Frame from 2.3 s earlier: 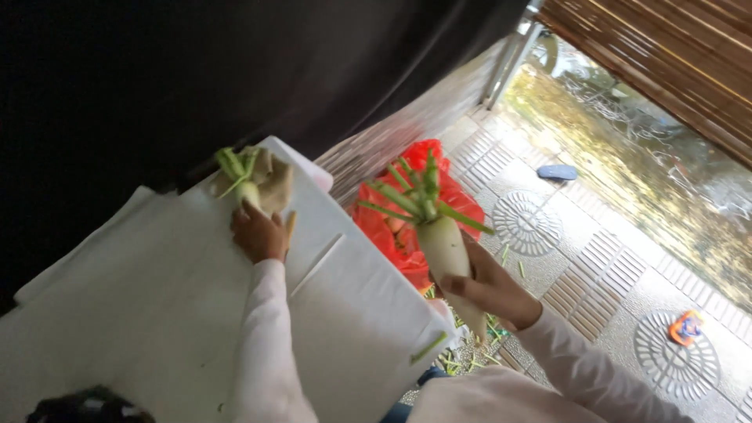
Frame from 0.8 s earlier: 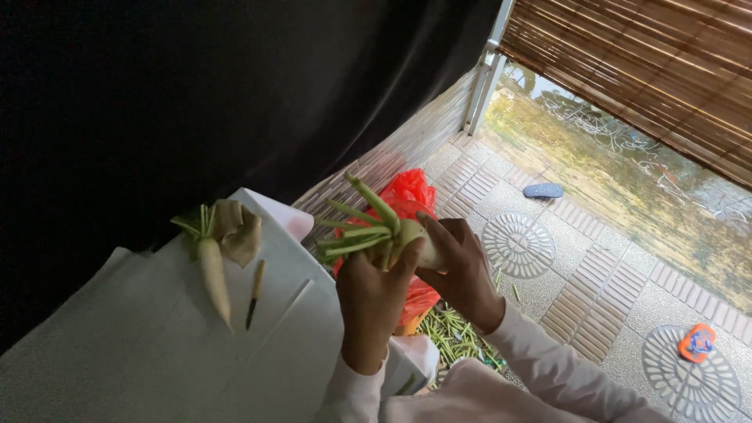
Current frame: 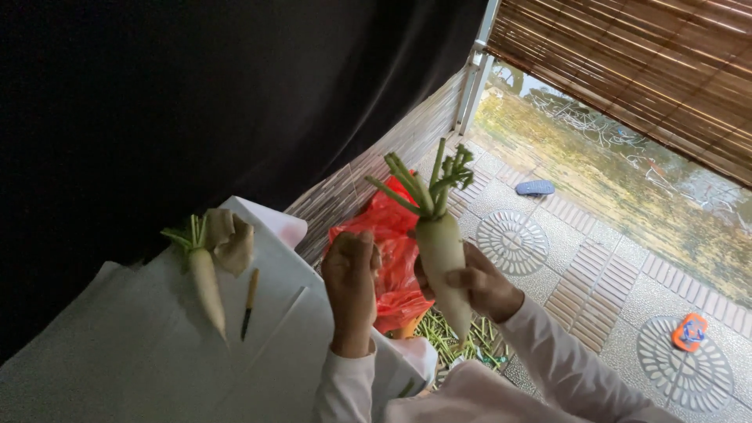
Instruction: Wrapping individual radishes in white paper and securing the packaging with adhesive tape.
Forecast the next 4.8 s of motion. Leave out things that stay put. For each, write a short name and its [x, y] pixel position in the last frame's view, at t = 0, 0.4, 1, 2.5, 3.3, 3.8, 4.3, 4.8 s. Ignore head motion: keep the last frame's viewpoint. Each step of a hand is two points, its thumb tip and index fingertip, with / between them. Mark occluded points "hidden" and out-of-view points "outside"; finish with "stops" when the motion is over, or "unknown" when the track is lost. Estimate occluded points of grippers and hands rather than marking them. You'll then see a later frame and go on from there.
large white radish with green stalks: [442, 258] [469, 285] [500, 288] [499, 186] [313, 410] [321, 417] outside outside
white wrapping paper sheet: [294, 364] [294, 364] [294, 364] [294, 364] [294, 364] [293, 380] [295, 384] [286, 379]
left hand: [367, 234]/[372, 260] [450, 242]/[446, 225] [456, 231]/[455, 240] [509, 357]/[485, 305] outside outside outside [322, 421]/[300, 412]
right hand: [438, 279]/[411, 258] [488, 292]/[430, 291] [539, 280]/[480, 309] [512, 177]/[477, 173] [337, 413]/[297, 397] [339, 417]/[311, 402] outside/[306, 418] [329, 400]/[298, 406]

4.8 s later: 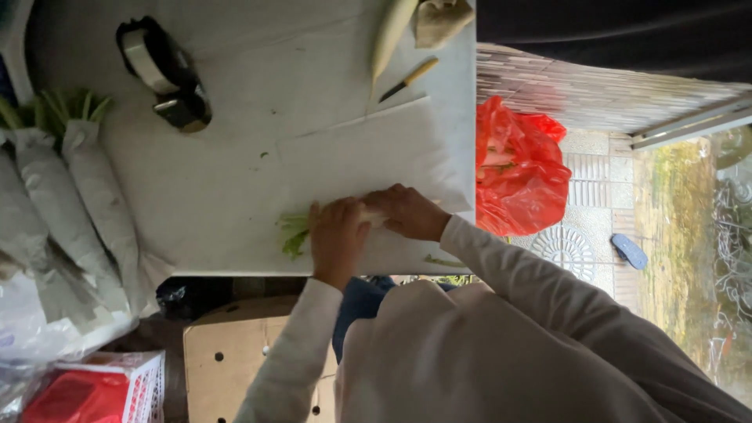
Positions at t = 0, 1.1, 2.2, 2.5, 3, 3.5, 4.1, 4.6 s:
large white radish with green stalks: [358, 220] [350, 185] [373, 181] [402, 159] [435, 148] [457, 162] [439, 172] [505, 141]
white wrapping paper sheet: [370, 170] [374, 162] [425, 214] [395, 173] [408, 153] [427, 158] [432, 182] [481, 147]
left hand: [368, 225]/[362, 203] [360, 196]/[353, 186] [376, 204]/[360, 162] [393, 173]/[387, 134] [449, 213]/[390, 131] [372, 120]/[378, 160] [435, 109]/[444, 105] [470, 217]/[456, 142]
right hand: [384, 218]/[362, 197] [368, 194]/[360, 163] [422, 121]/[404, 90] [398, 191]/[391, 162] [424, 144]/[441, 111] [426, 158]/[461, 123] [425, 192]/[440, 145] [509, 129]/[569, 68]

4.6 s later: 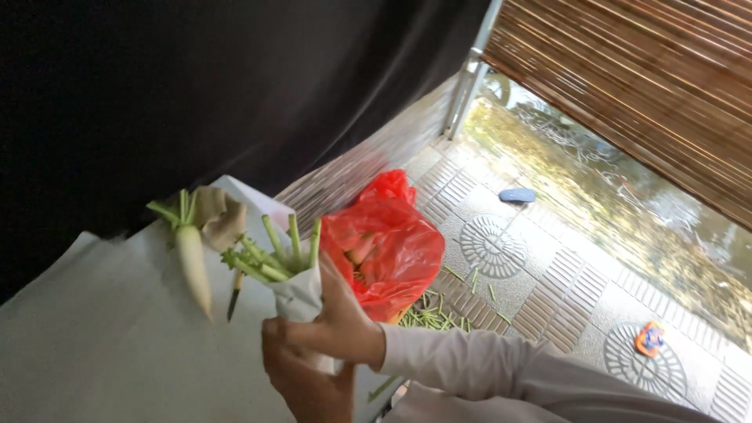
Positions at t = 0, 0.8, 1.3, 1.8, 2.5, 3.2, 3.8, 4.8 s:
large white radish with green stalks: [301, 303] [292, 332] [306, 289] [311, 307] [293, 401] outside outside outside
white wrapping paper sheet: [301, 308] [297, 343] [302, 311] [310, 315] [295, 421] outside outside outside
left hand: [349, 349]/[278, 326] [329, 388]/[314, 341] [242, 371]/[197, 359] [333, 321]/[268, 294] outside/[352, 409] outside outside outside
right hand: [274, 321]/[275, 254] [285, 306]/[253, 279] [286, 271]/[283, 251] [280, 307]/[275, 284] [241, 391]/[267, 371] outside outside outside

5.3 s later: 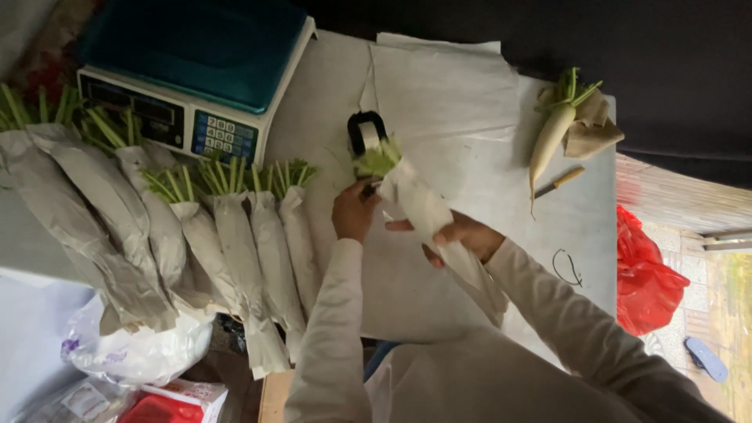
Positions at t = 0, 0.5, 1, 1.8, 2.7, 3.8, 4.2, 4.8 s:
large white radish with green stalks: [428, 217] [432, 215] [468, 206] [413, 207] [410, 205] [435, 242] [426, 251] [428, 263]
white wrapping paper sheet: [437, 229] [442, 232] [468, 206] [413, 207] [410, 205] [435, 242] [426, 251] [428, 263]
left hand: [377, 194]/[372, 183] [394, 224]/[407, 229] [372, 211]/[384, 213] [391, 219]/[402, 221] [387, 227]/[389, 240] [377, 199]/[370, 179] [399, 188]/[398, 201] [395, 212]/[393, 209]
right hand: [428, 240]/[399, 225] [422, 233]/[400, 221] [474, 230]/[470, 199] [423, 221]/[403, 184] [421, 221]/[403, 191] [449, 255]/[417, 224] [437, 264]/[411, 229] [446, 269]/[417, 246]

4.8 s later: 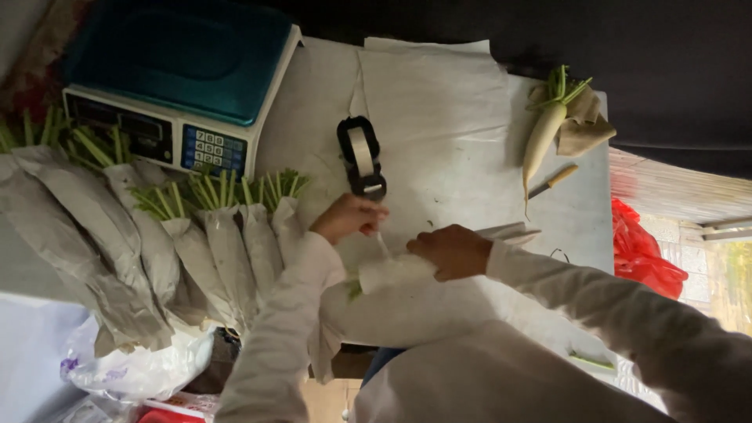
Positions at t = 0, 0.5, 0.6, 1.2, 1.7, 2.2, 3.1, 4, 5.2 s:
large white radish with green stalks: [421, 266] [427, 290] [433, 282] [447, 226] [440, 235] [431, 207] [465, 194] [452, 210] [437, 231]
white wrapping paper sheet: [421, 266] [433, 288] [440, 280] [452, 232] [445, 238] [434, 212] [452, 202] [422, 204] [419, 207]
left hand: [386, 216]/[384, 213] [387, 233]/[403, 211] [397, 243]/[413, 224] [410, 246]/[417, 245] [410, 251]/[417, 271] [432, 250]/[417, 225] [414, 238]/[403, 228] [335, 219]/[326, 225] [360, 203]/[352, 184]
right hand: [438, 271]/[409, 249] [460, 290]/[432, 270] [452, 288]/[435, 259] [455, 265]/[444, 221] [444, 271]/[441, 231] [432, 246]/[445, 211] [456, 202]/[461, 194] [439, 230]/[426, 207] [413, 226]/[386, 215]

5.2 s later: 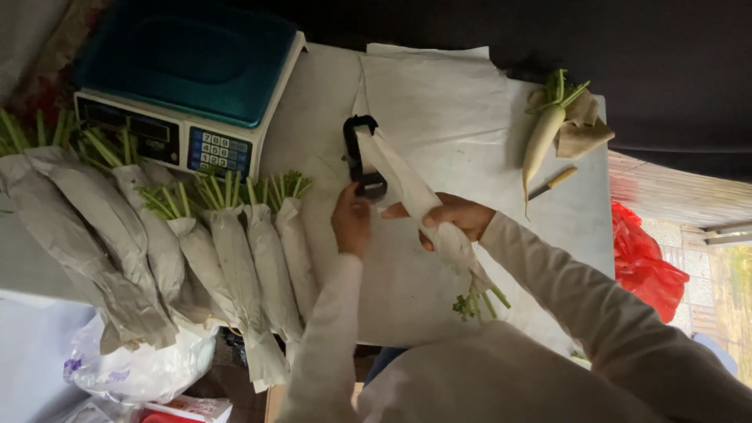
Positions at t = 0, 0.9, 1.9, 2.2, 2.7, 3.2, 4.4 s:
large white radish with green stalks: [441, 229] [477, 223] [431, 198] [432, 198] [431, 203] [439, 224] [440, 233]
white wrapping paper sheet: [423, 206] [447, 222] [398, 201] [399, 200] [397, 202] [407, 229] [405, 241]
left hand: [364, 204]/[356, 185] [381, 207]/[389, 209] [386, 214]/[392, 218] [384, 218]/[386, 218] [378, 210]/[368, 204] [375, 201]/[370, 188] [389, 205]/[387, 221]
right hand: [417, 224]/[390, 214] [463, 244]/[446, 220] [416, 218]/[399, 203] [425, 222]/[405, 212] [407, 226]/[403, 220] [430, 248]/[421, 242] [424, 252]/[411, 239]

